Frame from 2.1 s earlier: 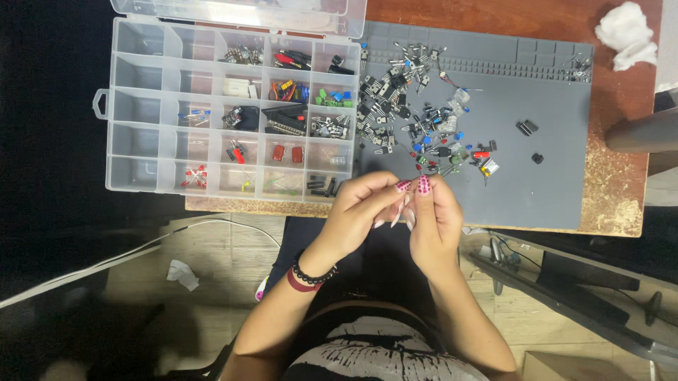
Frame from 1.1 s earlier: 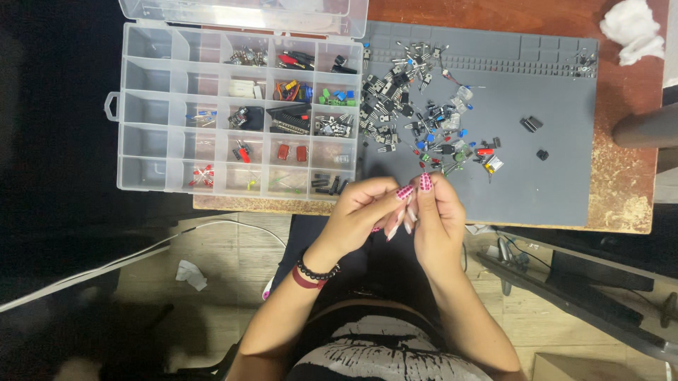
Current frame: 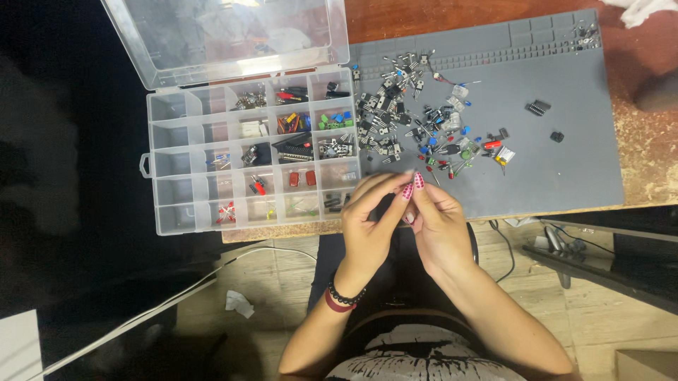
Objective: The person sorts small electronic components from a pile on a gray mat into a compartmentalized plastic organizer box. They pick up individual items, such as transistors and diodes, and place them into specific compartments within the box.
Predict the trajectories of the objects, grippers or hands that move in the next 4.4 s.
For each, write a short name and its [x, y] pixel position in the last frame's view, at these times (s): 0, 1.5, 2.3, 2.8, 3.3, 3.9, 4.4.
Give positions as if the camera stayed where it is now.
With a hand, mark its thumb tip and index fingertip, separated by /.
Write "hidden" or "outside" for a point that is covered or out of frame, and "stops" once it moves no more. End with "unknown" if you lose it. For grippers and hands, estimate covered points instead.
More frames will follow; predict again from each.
small LED with thin wire legs: [413, 175] [414, 187] [406, 201] [406, 204] [406, 206] [399, 209] [401, 209]
left hand: [408, 192]/[409, 174] [411, 197]/[397, 161] [407, 212]/[395, 169] [403, 212]/[391, 175] [401, 213]/[387, 181] [397, 217]/[387, 187] [402, 218]/[401, 194]
right hand: [416, 179]/[400, 186] [422, 176]/[412, 191] [412, 206]/[412, 197] [402, 206]/[403, 197] [405, 206]/[408, 204] [403, 211]/[403, 197] [400, 213]/[407, 207]

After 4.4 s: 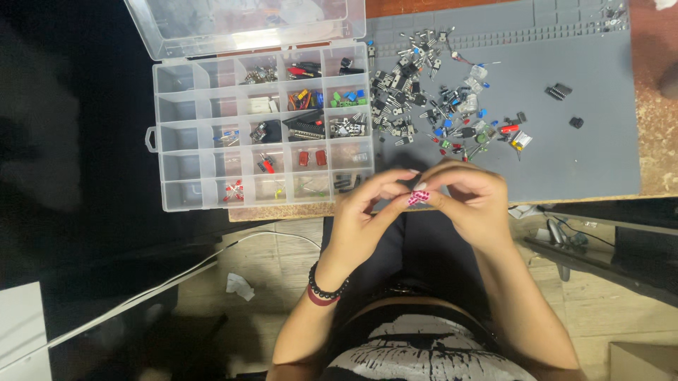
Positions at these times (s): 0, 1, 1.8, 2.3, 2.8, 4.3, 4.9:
small LED with thin wire legs: [415, 190] [208, 134] hidden hidden hidden hidden hidden
red LED with long wire legs: [443, 152] [443, 152] [443, 152] [433, 155] [423, 157] [418, 162] [422, 168]
left hand: [417, 199]/[416, 174] [201, 141]/[200, 130] [218, 140]/[213, 120] [307, 151]/[304, 137] [408, 154]/[414, 137] [406, 162]/[411, 167] [408, 167]/[413, 187]
right hand: [413, 195]/[420, 189] [482, 157]/[502, 145] [445, 168]/[459, 158] [440, 163]/[447, 165] [423, 165]/[433, 151] [427, 166]/[415, 174] [434, 169]/[416, 176]

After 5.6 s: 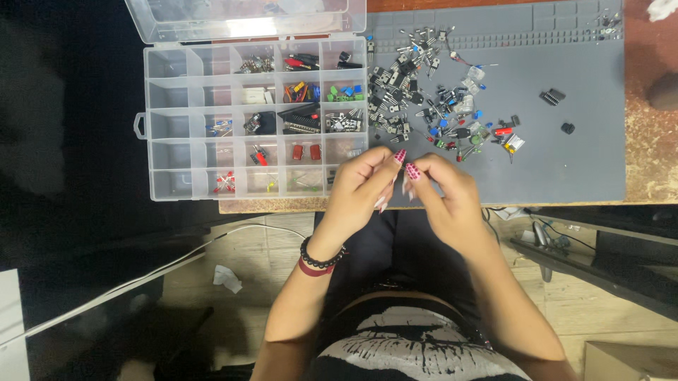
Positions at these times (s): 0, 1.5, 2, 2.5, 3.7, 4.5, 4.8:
red LED with long wire legs: [405, 163] [397, 157] [409, 163] [411, 164] [418, 169] [422, 161] [411, 165]
left hand: [397, 160]/[393, 186] [406, 166]/[411, 153] [417, 175]/[415, 166] [417, 174]/[420, 165] [406, 172]/[417, 170] [416, 172]/[419, 148] [410, 170]/[416, 157]
right hand: [413, 171]/[404, 179] [430, 167]/[437, 157] [412, 168]/[413, 158] [416, 162]/[416, 155] [427, 160]/[423, 179] [433, 162]/[421, 166] [423, 165]/[404, 172]

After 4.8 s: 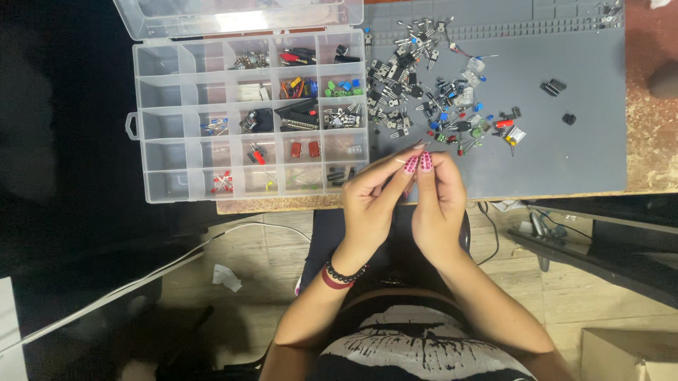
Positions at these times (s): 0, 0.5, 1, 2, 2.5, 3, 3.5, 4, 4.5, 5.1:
red LED with long wire legs: [413, 161] [418, 159] [422, 153] [429, 158] [439, 156] [435, 159] [428, 155] [438, 153] [426, 156] [421, 168]
left hand: [413, 167]/[420, 152] [411, 162]/[416, 146] [411, 155]/[417, 149] [434, 160]/[434, 151] [439, 165]/[438, 161] [431, 166]/[430, 165] [414, 160]/[423, 160] [432, 171]/[435, 154] [425, 162]/[408, 135] [426, 175]/[408, 170]
right hand: [426, 161]/[407, 168] [429, 160]/[409, 168] [433, 161]/[412, 167] [449, 150]/[421, 170] [448, 155]/[428, 186] [445, 159]/[429, 186] [446, 155]/[426, 175] [444, 157]/[421, 165] [454, 153]/[449, 146] [428, 166]/[433, 165]

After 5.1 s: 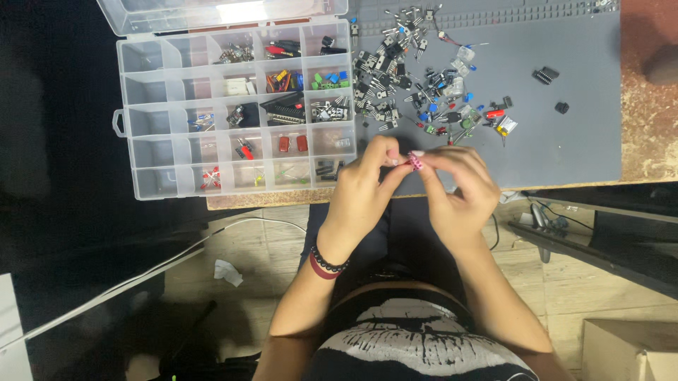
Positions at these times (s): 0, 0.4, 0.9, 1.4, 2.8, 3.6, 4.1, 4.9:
red LED with long wire legs: [405, 160] [410, 163] [408, 171] [404, 169] [408, 171] [405, 148] [417, 156] [420, 159]
left hand: [411, 167]/[392, 163] [408, 169]/[390, 166] [416, 180]/[395, 173] [409, 176]/[388, 165] [408, 177]/[391, 168] [406, 160]/[408, 145] [420, 159]/[421, 154] [392, 157]/[419, 151]
right hand: [411, 158]/[416, 156] [427, 155]/[423, 155] [426, 153]/[416, 172] [430, 150]/[410, 166] [420, 153]/[415, 163] [461, 156]/[431, 159] [431, 163]/[408, 180] [436, 157]/[416, 185]

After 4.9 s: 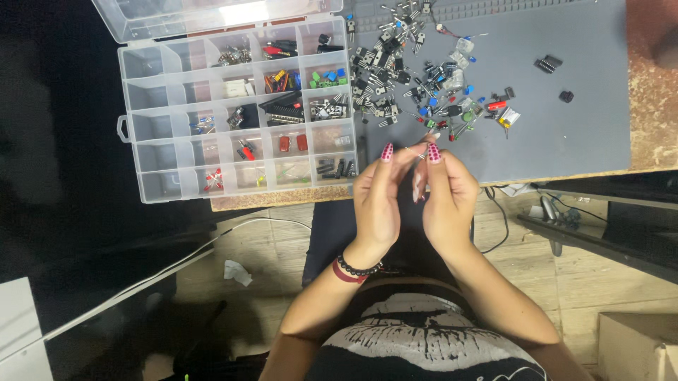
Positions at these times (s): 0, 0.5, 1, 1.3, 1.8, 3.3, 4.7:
red LED with long wire legs: [421, 155] [427, 158] [416, 152] [417, 151] [425, 154] [426, 152] [203, 182]
left hand: [392, 153]/[419, 147] [422, 163]/[433, 141] [409, 153]/[414, 147] [406, 154]/[414, 148] [401, 156]/[420, 146] [424, 160]/[424, 149] [203, 187]/[197, 182]
right hand: [437, 152]/[418, 181] [434, 147]/[437, 188] [423, 162]/[407, 166] [429, 161]/[410, 164] [434, 155]/[412, 163] [433, 153]/[416, 185] [436, 152]/[423, 179]

